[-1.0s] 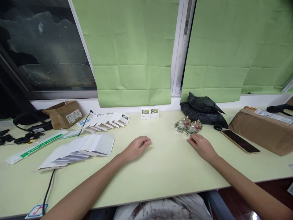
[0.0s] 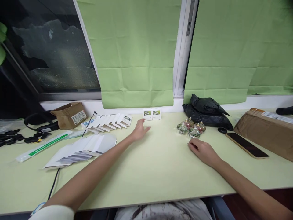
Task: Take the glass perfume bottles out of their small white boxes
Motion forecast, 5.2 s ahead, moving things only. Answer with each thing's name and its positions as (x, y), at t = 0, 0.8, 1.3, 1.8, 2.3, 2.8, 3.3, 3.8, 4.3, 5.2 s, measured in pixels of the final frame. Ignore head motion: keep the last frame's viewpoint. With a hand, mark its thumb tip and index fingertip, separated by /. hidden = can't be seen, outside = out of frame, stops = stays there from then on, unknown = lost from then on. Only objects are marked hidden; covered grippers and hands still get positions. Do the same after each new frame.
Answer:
small white printed perfume box: (147, 114) (149, 129) (153, 142) (151, 142) (152, 142) (151, 140) (148, 137) (151, 140) (151, 141) (149, 142)
left hand: (150, 127)/(146, 120) (151, 128)/(146, 126) (155, 150)/(150, 141) (148, 150)/(153, 139) (151, 151)/(152, 136) (151, 150)/(151, 134) (150, 145)/(147, 131) (151, 148)/(152, 133) (151, 150)/(152, 133) (148, 151)/(150, 136)
right hand: (191, 144)/(192, 147) (170, 147)/(169, 147) (160, 134)/(157, 136) (159, 142)/(157, 138) (159, 142)/(157, 138) (165, 139)/(160, 129) (161, 138)/(164, 147) (162, 139)/(160, 141) (161, 139)/(162, 142) (166, 141)/(169, 143)

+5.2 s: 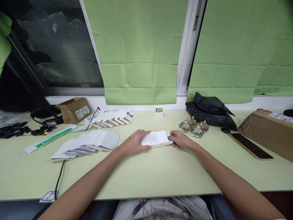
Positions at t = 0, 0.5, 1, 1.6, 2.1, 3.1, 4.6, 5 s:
small white printed perfume box: (151, 139) (142, 130) (144, 126) (146, 130) (146, 131) (147, 131) stops
plain white cardboard insert: (167, 139) (166, 136) (163, 136) (171, 133) stops
left hand: (149, 147)/(152, 133) (142, 137)/(142, 125) (144, 128)/(148, 125) (150, 139)/(154, 130) (149, 139)/(154, 130) (148, 140)/(155, 132) stops
right hand: (168, 138)/(170, 140) (175, 134)/(176, 137) (167, 132)/(166, 135) (160, 136)/(158, 138) (160, 136)/(158, 138) (160, 139)/(157, 136) (161, 141)/(158, 138) (161, 141)/(158, 140)

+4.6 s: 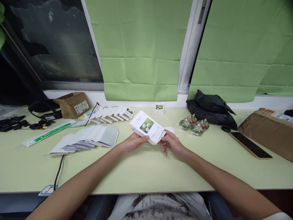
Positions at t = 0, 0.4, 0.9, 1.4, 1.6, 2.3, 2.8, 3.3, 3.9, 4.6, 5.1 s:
small white printed perfume box: (148, 127) (149, 126) (149, 127) (149, 126) (151, 124) (150, 124) (151, 126) (151, 128) (153, 134) (156, 139) (162, 128)
left hand: (150, 137)/(156, 131) (149, 135)/(155, 129) (149, 133)/(155, 129) (148, 130)/(155, 127) (149, 129)/(153, 126) (147, 126)/(150, 127) (149, 128)/(152, 126) (150, 129)/(151, 127) (149, 129)/(153, 132) (151, 131)/(153, 133) (152, 132)/(153, 127)
right hand: (161, 138)/(157, 135) (161, 138)/(158, 137) (161, 139)/(157, 136) (159, 139)/(156, 134) (159, 137)/(160, 132) (162, 134)/(161, 128) (158, 136)/(163, 140) (160, 133)/(163, 137) (162, 132)/(161, 134) (163, 130)/(162, 134) (164, 129)/(163, 128)

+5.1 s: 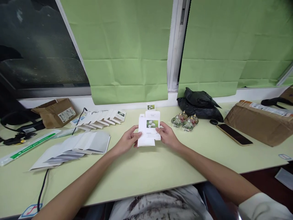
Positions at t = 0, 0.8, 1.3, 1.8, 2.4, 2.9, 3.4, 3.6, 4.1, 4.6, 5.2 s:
small white printed perfume box: (149, 128) (125, 118) (124, 116) stops
plain white cardboard insert: (163, 129) (163, 129) (163, 129) (163, 129) (156, 132) (154, 134) (150, 152) (150, 154) (147, 149) (138, 129) (146, 135)
round glass perfume bottle: hidden hidden hidden hidden hidden hidden (146, 139) (145, 139) (149, 136) (157, 128) hidden
silver perfume bottle cap: hidden hidden hidden hidden hidden hidden (154, 138) (154, 140) (157, 135) (164, 131) hidden
left hand: (143, 134)/(145, 128) (125, 115)/(123, 112) (130, 122)/(130, 121) (128, 121)/(130, 119) (149, 113)/(146, 110) (152, 141)/(151, 129) (143, 157)/(148, 153) (141, 157)/(147, 156) (142, 158)/(148, 148) (135, 129)/(137, 123) (140, 131)/(149, 138)
right hand: (155, 129)/(154, 128) (156, 129)/(154, 131) (155, 130)/(154, 135) (156, 130)/(155, 134) (155, 137)/(157, 124) (161, 126)/(159, 130) (151, 147)/(148, 134) (148, 146)/(145, 132) (150, 140)/(149, 131) (158, 131)/(157, 121) (151, 137)/(154, 131)

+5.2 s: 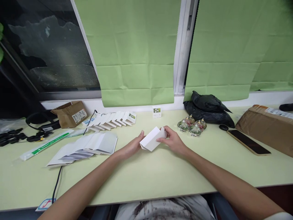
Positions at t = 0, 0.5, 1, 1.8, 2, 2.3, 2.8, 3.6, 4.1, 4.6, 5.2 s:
plain white cardboard insert: (153, 139) (154, 143) (154, 145) (153, 139) (153, 139) (153, 138) (151, 141) (149, 145) (113, 142) (113, 141) (111, 143)
left hand: (146, 134)/(155, 142) (150, 140)/(155, 144) (150, 144)/(154, 138) (148, 142)/(151, 135) (148, 142)/(151, 136) (150, 142)/(152, 135) (148, 141)/(150, 138) (146, 144)/(147, 141) (110, 142)/(114, 136) (121, 150)/(126, 149) (130, 145)/(135, 141)
right hand: (157, 140)/(160, 134) (158, 137)/(161, 137) (161, 138)/(163, 137) (163, 131)/(162, 131) (162, 132)/(160, 131) (159, 138)/(157, 132) (158, 140)/(155, 133) (155, 143)/(154, 140) (154, 145)/(154, 143) (155, 144)/(154, 146) (166, 135)/(165, 131)

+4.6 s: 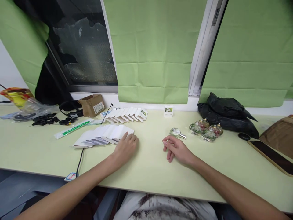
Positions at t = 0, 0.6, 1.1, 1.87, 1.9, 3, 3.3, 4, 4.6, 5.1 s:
round glass perfume bottle: (175, 133) (174, 132) (174, 131) (168, 142) (167, 142) (163, 140) (164, 142) (166, 143) (163, 135) (164, 138)
silver perfume bottle cap: (183, 136) (182, 134) (181, 132) (170, 134) (170, 134) (178, 133) hidden hidden hidden hidden
left hand: (132, 142)/(137, 142) (140, 139)/(146, 136) (174, 138)/(174, 126) (170, 146)/(169, 144) (170, 146)/(169, 144) (166, 149)/(161, 138) (170, 153)/(164, 136) (169, 146)/(167, 144) (166, 135)/(165, 136) (166, 134)/(169, 138)
right hand: (165, 142)/(163, 143) (176, 134)/(175, 130) (181, 133)/(179, 130) (169, 138)/(169, 137) (170, 138)/(169, 137) (179, 136)/(174, 130) (170, 139)/(167, 133) (170, 137)/(168, 138) (175, 133)/(170, 131) (177, 138)/(172, 138)

